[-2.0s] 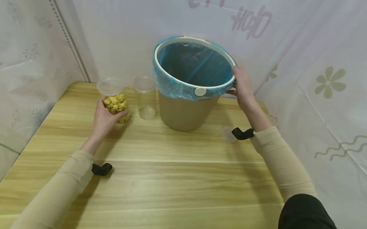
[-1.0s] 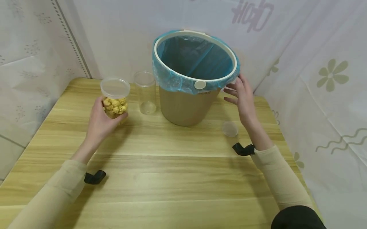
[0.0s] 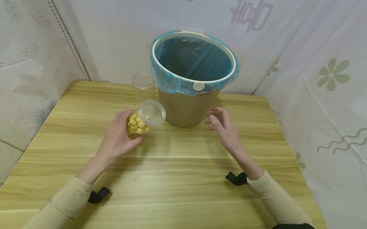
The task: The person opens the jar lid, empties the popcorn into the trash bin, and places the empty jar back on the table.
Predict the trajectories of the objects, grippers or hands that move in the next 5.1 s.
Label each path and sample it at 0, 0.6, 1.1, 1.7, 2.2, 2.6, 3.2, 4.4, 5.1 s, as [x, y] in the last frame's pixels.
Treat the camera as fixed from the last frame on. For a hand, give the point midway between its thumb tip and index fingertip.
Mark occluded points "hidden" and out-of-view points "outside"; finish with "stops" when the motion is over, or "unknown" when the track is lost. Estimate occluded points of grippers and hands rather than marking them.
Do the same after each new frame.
clear plastic popcorn jar: [144, 120] [161, 129] [164, 133] [165, 134] [165, 136] [164, 137] [165, 134] stops
clear plastic jar lid: [152, 113] [173, 125] [181, 132] [185, 131] [184, 134] [184, 136] [185, 132] stops
yellow popcorn: [137, 125] [151, 132] [158, 135] [162, 137] [161, 138] [160, 139] [162, 136] [160, 137] [158, 136]
left hand: [133, 125] [147, 132] [151, 135] stops
right hand: [206, 113] [187, 127] [180, 130] [179, 130] [177, 135] [177, 138] [179, 130] [178, 138] [181, 137]

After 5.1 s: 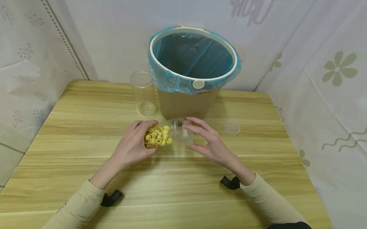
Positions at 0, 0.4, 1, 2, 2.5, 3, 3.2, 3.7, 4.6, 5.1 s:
clear plastic popcorn jar: [163, 134] [163, 131] [160, 127] [152, 124] [147, 119] [143, 114] [142, 112] [140, 107] [130, 90] [126, 79]
clear plastic jar lid: [188, 133] [194, 132] [205, 130] [211, 130] [213, 131] stops
yellow popcorn: [158, 136] [157, 134] [152, 130] [144, 127] [139, 124] [134, 120] [133, 117] [131, 111] [122, 95] [117, 84]
left hand: [152, 136] [150, 134] [147, 130] [140, 127] [135, 124] [130, 119] [129, 117] [127, 111] [117, 94] [112, 83]
right hand: [181, 137] [186, 134] [197, 131] [202, 132] [204, 134] [206, 133] [209, 126] [218, 113] [234, 85] [239, 67]

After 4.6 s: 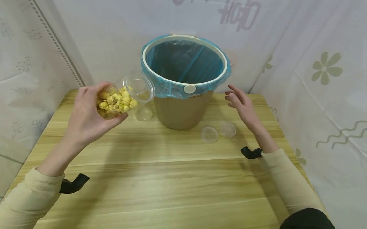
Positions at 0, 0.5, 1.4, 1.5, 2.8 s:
clear plastic popcorn jar: [124, 97] [120, 86] [119, 73] [120, 71] [128, 43]
yellow popcorn: [116, 102] [111, 91] [110, 78] [111, 74] [119, 46]
left hand: [112, 101] [107, 90] [103, 77] [104, 74] [111, 43]
right hand: [226, 88] [229, 70] [222, 55] [220, 56] [216, 61]

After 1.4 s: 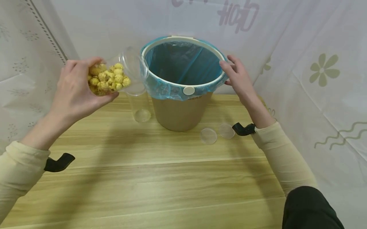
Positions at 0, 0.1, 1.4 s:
clear plastic popcorn jar: [118, 74] [119, 72] [127, 44]
yellow popcorn: [108, 79] [109, 76] [118, 47]
left hand: [101, 78] [103, 76] [110, 45]
right hand: [221, 56] [219, 57] [215, 63]

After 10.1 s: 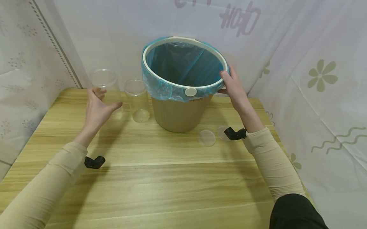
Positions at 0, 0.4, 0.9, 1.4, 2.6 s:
clear plastic popcorn jar: [108, 92] [110, 97] [111, 100] stops
left hand: [105, 95] [106, 99] [107, 103] [105, 101] [85, 90]
right hand: [218, 64] [218, 64] [217, 64] [218, 64] [220, 81]

